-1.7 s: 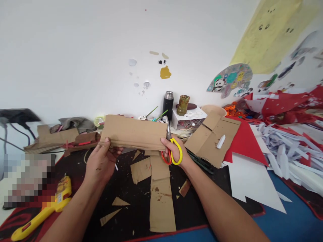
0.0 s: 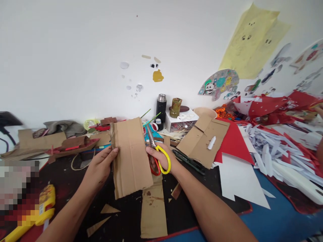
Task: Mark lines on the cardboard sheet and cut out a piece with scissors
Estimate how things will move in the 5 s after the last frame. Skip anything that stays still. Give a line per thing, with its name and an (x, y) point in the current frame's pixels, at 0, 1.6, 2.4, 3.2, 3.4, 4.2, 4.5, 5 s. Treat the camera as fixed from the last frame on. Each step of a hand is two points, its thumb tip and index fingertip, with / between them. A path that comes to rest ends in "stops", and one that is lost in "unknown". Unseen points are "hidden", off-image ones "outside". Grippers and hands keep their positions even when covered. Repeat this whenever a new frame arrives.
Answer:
rectangular brown cardboard sheet: (131, 157) (133, 157) (132, 159) (120, 135) (125, 136) (124, 140) (112, 119) (133, 128)
scissors with red and yellow handles: (156, 153) (157, 153) (155, 155) (159, 154) (163, 152) (171, 139) (161, 147) (156, 156)
right hand: (144, 147)/(149, 153) (143, 151)/(150, 154) (142, 153)/(149, 155) (146, 146)/(150, 151) (148, 144)/(153, 147) (166, 128)/(164, 138) (155, 135)/(151, 142) (141, 149)/(147, 152)

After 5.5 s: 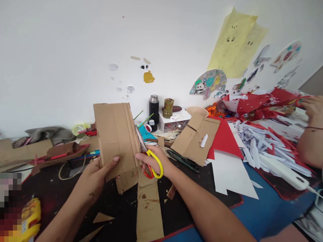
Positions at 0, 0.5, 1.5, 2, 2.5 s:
rectangular brown cardboard sheet: (118, 139) (69, 126) (56, 126) (70, 129) (74, 130)
scissors with red and yellow handles: (148, 158) (148, 156) (138, 169) (139, 168) (139, 167)
left hand: (122, 156)/(120, 153) (99, 147)/(94, 144) (87, 148)/(79, 148) (96, 151)/(88, 150) (98, 152)/(89, 150)
right hand: (132, 156)/(141, 158) (136, 150)/(135, 155) (118, 175)/(123, 175) (118, 172)/(126, 172) (119, 172)/(127, 172)

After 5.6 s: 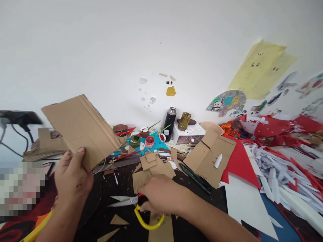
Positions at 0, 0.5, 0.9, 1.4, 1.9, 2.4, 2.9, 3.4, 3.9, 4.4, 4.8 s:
rectangular brown cardboard sheet: hidden (90, 133) (87, 132) (82, 130) (128, 130) (136, 139) (133, 134) (140, 138) (138, 136) (138, 133) (133, 132)
clear plastic ruler: (126, 163) (126, 163) (115, 163) (132, 144) (141, 161) (145, 163) (149, 160) (154, 159) (153, 160) (152, 160) (148, 159)
right hand: (139, 210)/(143, 199) (128, 165)/(130, 159) (122, 165)/(122, 162) (149, 143)/(151, 149) (154, 157)/(156, 160) (155, 159)/(158, 162) (156, 156)/(154, 162) (155, 156)/(153, 162) (152, 157)/(154, 165) (155, 157)/(154, 165) (159, 152)/(158, 162)

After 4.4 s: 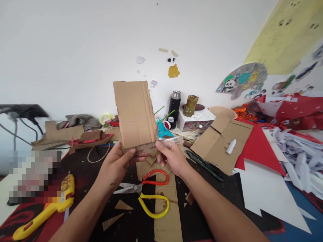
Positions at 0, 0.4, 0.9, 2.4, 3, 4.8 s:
rectangular brown cardboard sheet: (136, 116) (130, 115) (132, 117) (85, 105) (74, 104) (103, 113)
scissors with red and yellow handles: (144, 191) (144, 191) (144, 191) (143, 192) (142, 191) (149, 172)
clear plastic ruler: (154, 145) (149, 144) (149, 144) (127, 167) stops
left hand: (140, 147)/(135, 138) (136, 147)/(132, 138) (135, 146)/(132, 138) (88, 131)/(91, 132) (84, 132)/(87, 132) (113, 140)/(105, 141)
right hand: (156, 140)/(157, 151) (161, 136)/(162, 148) (159, 137)/(162, 153) (144, 205)/(146, 184) (142, 203)/(141, 189) (135, 174)/(137, 172)

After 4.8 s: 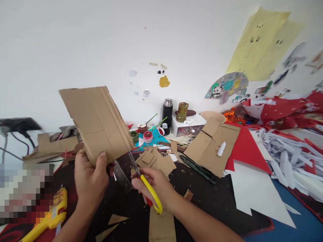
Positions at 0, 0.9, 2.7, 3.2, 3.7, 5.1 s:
rectangular brown cardboard sheet: (97, 124) (101, 125) (109, 133) (108, 131) (107, 130) (106, 129)
scissors with red and yellow handles: (143, 179) (147, 174) (149, 172) (150, 169) (151, 171) (151, 174)
right hand: (128, 181)/(131, 180) (132, 173)/(136, 175) (132, 173)/(137, 171) (137, 169)/(137, 169) (135, 171)/(140, 172) (133, 174)/(135, 170)

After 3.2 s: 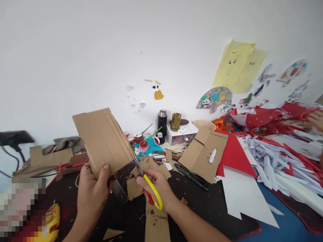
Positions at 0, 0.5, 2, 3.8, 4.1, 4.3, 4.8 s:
rectangular brown cardboard sheet: (106, 143) (105, 142) (104, 141) (115, 145) (114, 144) (104, 149) (109, 156)
scissors with red and yellow handles: (145, 177) (146, 179) (145, 182) (149, 180) (149, 180) (146, 185) (147, 185)
right hand: (134, 178)/(133, 180) (131, 180)/(136, 182) (129, 183)/(131, 180) (134, 177)/(143, 186) (135, 179)/(145, 186) (131, 186)/(141, 189) (129, 187)/(135, 188)

